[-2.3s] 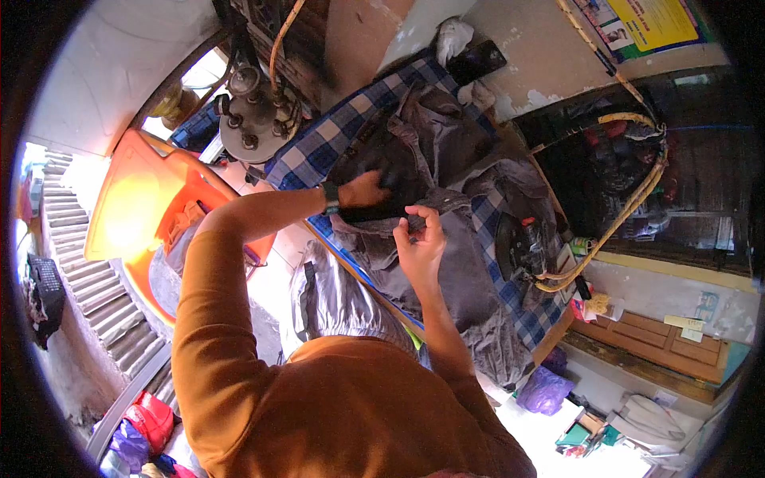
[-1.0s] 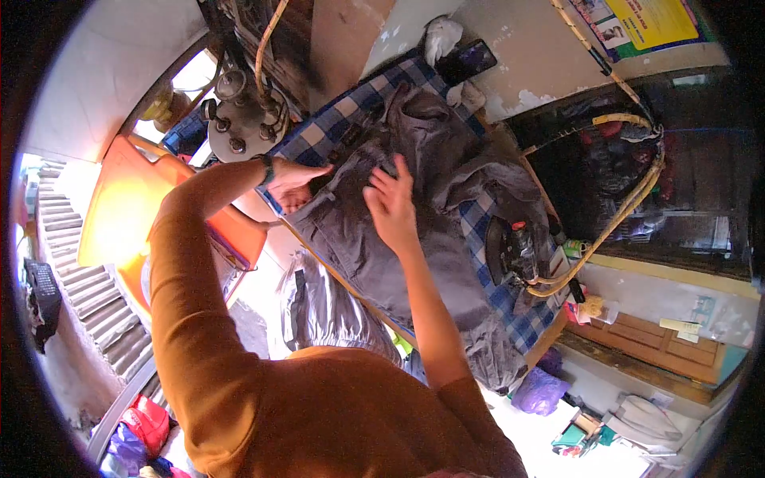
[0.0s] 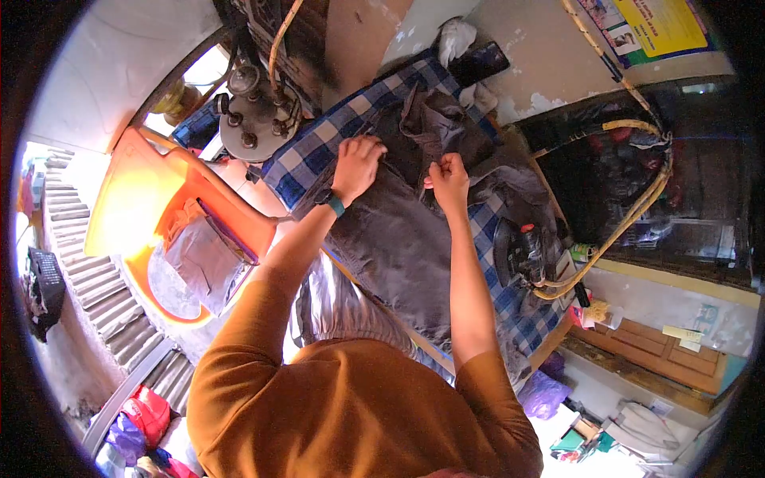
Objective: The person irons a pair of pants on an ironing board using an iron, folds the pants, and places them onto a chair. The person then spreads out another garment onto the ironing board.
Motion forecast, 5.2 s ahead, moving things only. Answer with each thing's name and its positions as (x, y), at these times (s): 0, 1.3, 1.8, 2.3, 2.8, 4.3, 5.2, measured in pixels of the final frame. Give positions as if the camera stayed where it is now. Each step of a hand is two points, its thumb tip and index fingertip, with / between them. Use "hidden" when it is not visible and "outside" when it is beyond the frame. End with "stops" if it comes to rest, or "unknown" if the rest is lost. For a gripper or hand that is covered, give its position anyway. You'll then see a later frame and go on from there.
black steam iron with hose: (520, 253) (520, 253) (520, 253) (520, 253) (519, 257) (337, 230) (384, 242)
left hand: (377, 158)/(382, 149) (414, 183)/(411, 178) (417, 193)/(410, 187) (385, 201)/(393, 178) (378, 265)/(359, 238) (259, 198)/(251, 194) (314, 215)/(310, 212)
right hand: (434, 162)/(439, 162) (425, 163)/(432, 162) (415, 187)/(420, 179) (382, 250)/(389, 224) (525, 264)/(537, 252) (323, 232)/(339, 215) (379, 245)/(401, 213)

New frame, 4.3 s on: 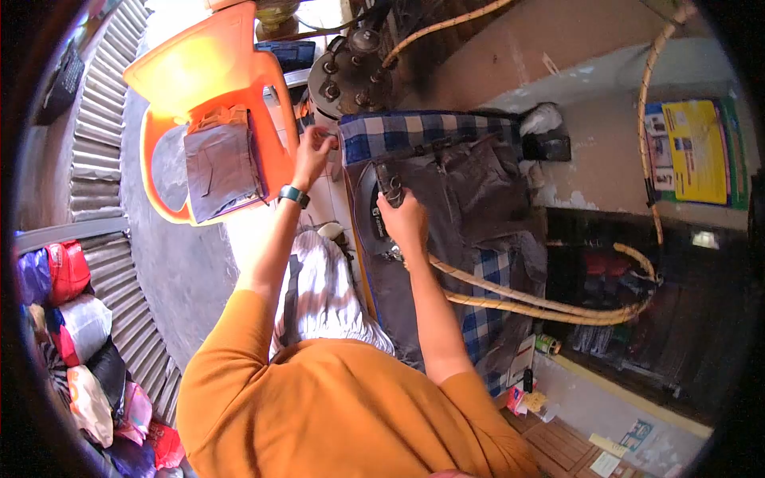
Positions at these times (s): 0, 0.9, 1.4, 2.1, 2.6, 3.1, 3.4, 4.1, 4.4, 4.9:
dark gray pants: (445, 233) (450, 239) (437, 243) (436, 250) (450, 248) (443, 232) (455, 257) (453, 253) (453, 253) (434, 216)
black steam iron with hose: (386, 203) (413, 238) (471, 318) (458, 338) (499, 335) (499, 335) (499, 335) (499, 335) (497, 333) (448, 313)
left hand: (332, 136)/(326, 129) (367, 181)/(362, 178) (362, 173)/(351, 178) (382, 245)/(376, 245) (416, 293)/(413, 290) (437, 156)/(434, 143) (438, 313)/(446, 313) (436, 345)/(458, 336) (403, 293)/(406, 281) (433, 239)/(420, 238)
right hand: (382, 194)/(398, 191) (415, 236)/(443, 221) (481, 321)/(479, 328) (467, 349)/(468, 351) (466, 302)/(471, 304) (499, 365)/(504, 363) (457, 376)/(451, 381) (505, 336)/(524, 329) (502, 335)/(508, 331) (456, 316)/(467, 314)

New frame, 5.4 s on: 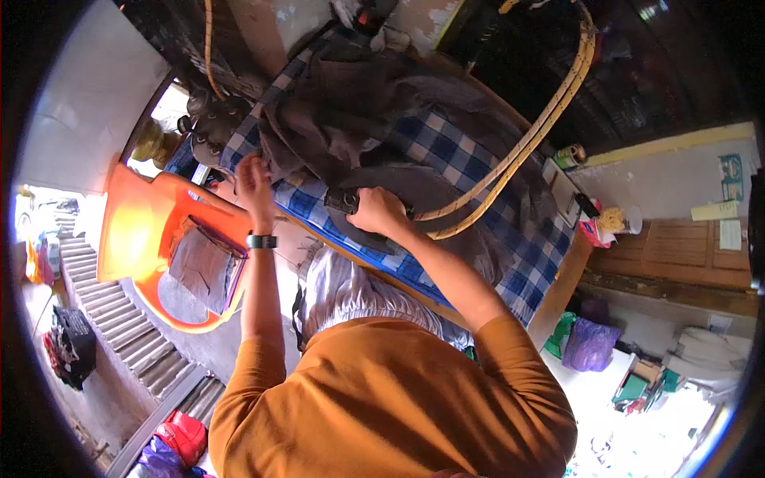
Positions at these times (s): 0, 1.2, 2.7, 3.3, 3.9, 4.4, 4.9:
dark gray pants: (365, 149) (365, 149) (365, 149) (367, 158) (353, 124) (348, 126) (359, 205)
black steam iron with hose: (359, 212) (493, 277) (539, 263) (540, 231) stops
left hand: (256, 162)/(256, 154) (259, 266)/(257, 259) (264, 257)/(263, 250) (244, 150)/(254, 150) (264, 149)/(251, 138) (312, 168)/(319, 147) (304, 167)/(304, 143)
right hand: (352, 217)/(366, 202) (496, 282)/(501, 272) (548, 253)/(549, 264) (514, 275)/(522, 278) (561, 214)/(565, 214) (580, 176)/(589, 181) (536, 344)/(539, 339)

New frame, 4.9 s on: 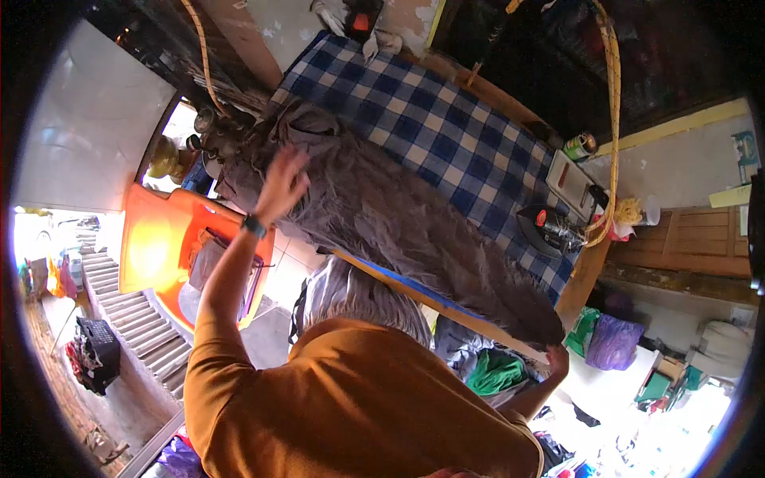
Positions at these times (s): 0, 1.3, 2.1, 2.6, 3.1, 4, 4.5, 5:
dark gray pants: (371, 209) (365, 184) (318, 165) (322, 157) (332, 168) (386, 176) (415, 213) (401, 208)
left hand: (302, 179)/(300, 155) (303, 107)/(293, 108) (309, 78)/(287, 96) (312, 85)/(301, 97) (310, 95)/(302, 93) (352, 125)/(359, 106) (399, 133)/(406, 121) (409, 122)/(406, 114)
right hand: (552, 345)/(555, 340) (564, 322)/(568, 328) (324, 138)/(328, 142) (323, 130)/(323, 140) (365, 124)/(373, 125) (382, 148)/(395, 128) (566, 316)/(563, 325) (575, 306)/(574, 315)

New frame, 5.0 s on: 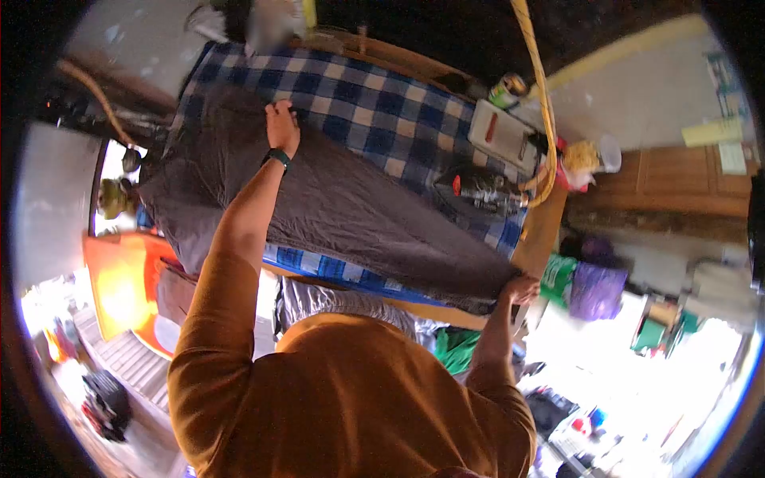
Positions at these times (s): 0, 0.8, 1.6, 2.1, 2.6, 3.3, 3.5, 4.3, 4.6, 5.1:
dark gray pants: (323, 197) (308, 181) (308, 181) (302, 185) (305, 192) (301, 197) (305, 196) (292, 195) (294, 194) (278, 188)
black steam iron with hose: (480, 194) (439, 170) (275, 224) (206, 181) (327, 155) (322, 150) (320, 151) (320, 150) (319, 149) (258, 155)
left hand: (293, 113)/(289, 105) (262, 186)/(250, 169) (187, 160)/(183, 157) (197, 108)/(195, 106) (208, 91)/(222, 99) (234, 116)/(232, 111) (251, 118)/(249, 118) (265, 125)/(260, 128) (262, 122)/(255, 117) (218, 82)/(214, 86)
right hand: (532, 270)/(535, 280) (423, 172)/(437, 167) (257, 234)/(262, 195) (189, 179)/(204, 159) (308, 150)/(324, 146) (305, 144)/(322, 125) (302, 145)/(322, 125) (304, 145)/(325, 123) (304, 145)/(325, 124) (244, 153)/(260, 131)

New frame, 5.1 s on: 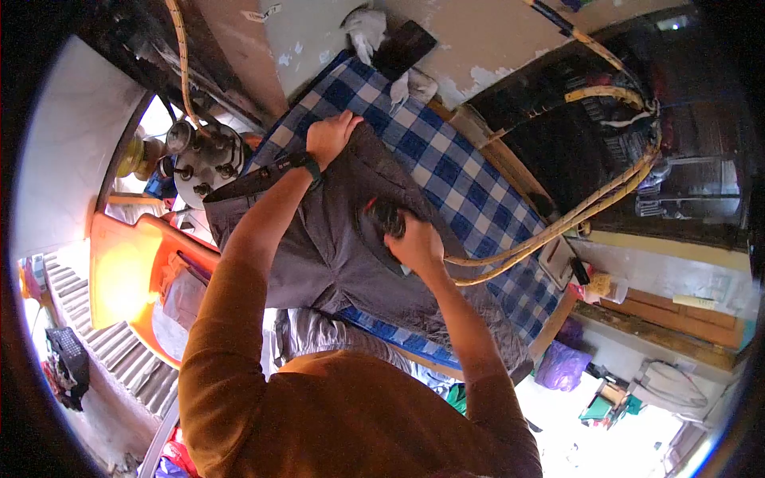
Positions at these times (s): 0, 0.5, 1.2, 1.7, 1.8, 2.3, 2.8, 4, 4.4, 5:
black steam iron with hose: (385, 229) (388, 202) (437, 222) (408, 196) (370, 172) (355, 161) (316, 194) (378, 322) (461, 294) (489, 282)
left hand: (360, 122)/(348, 119) (337, 133)/(329, 136) (354, 119)/(359, 110) (312, 154)/(304, 149) (302, 175)/(292, 173) (284, 195)/(272, 188) (215, 209)/(206, 198) (254, 318)/(244, 310) (334, 361)/(331, 350) (312, 351)/(309, 345)
right hand: (390, 236)/(405, 214) (393, 201)/(409, 194) (440, 222)/(454, 213) (409, 191)/(422, 185) (373, 168)/(390, 159) (351, 157)/(372, 144) (311, 187)/(332, 173) (386, 324)/(396, 309) (465, 297)/(470, 293) (492, 276)/(496, 278)

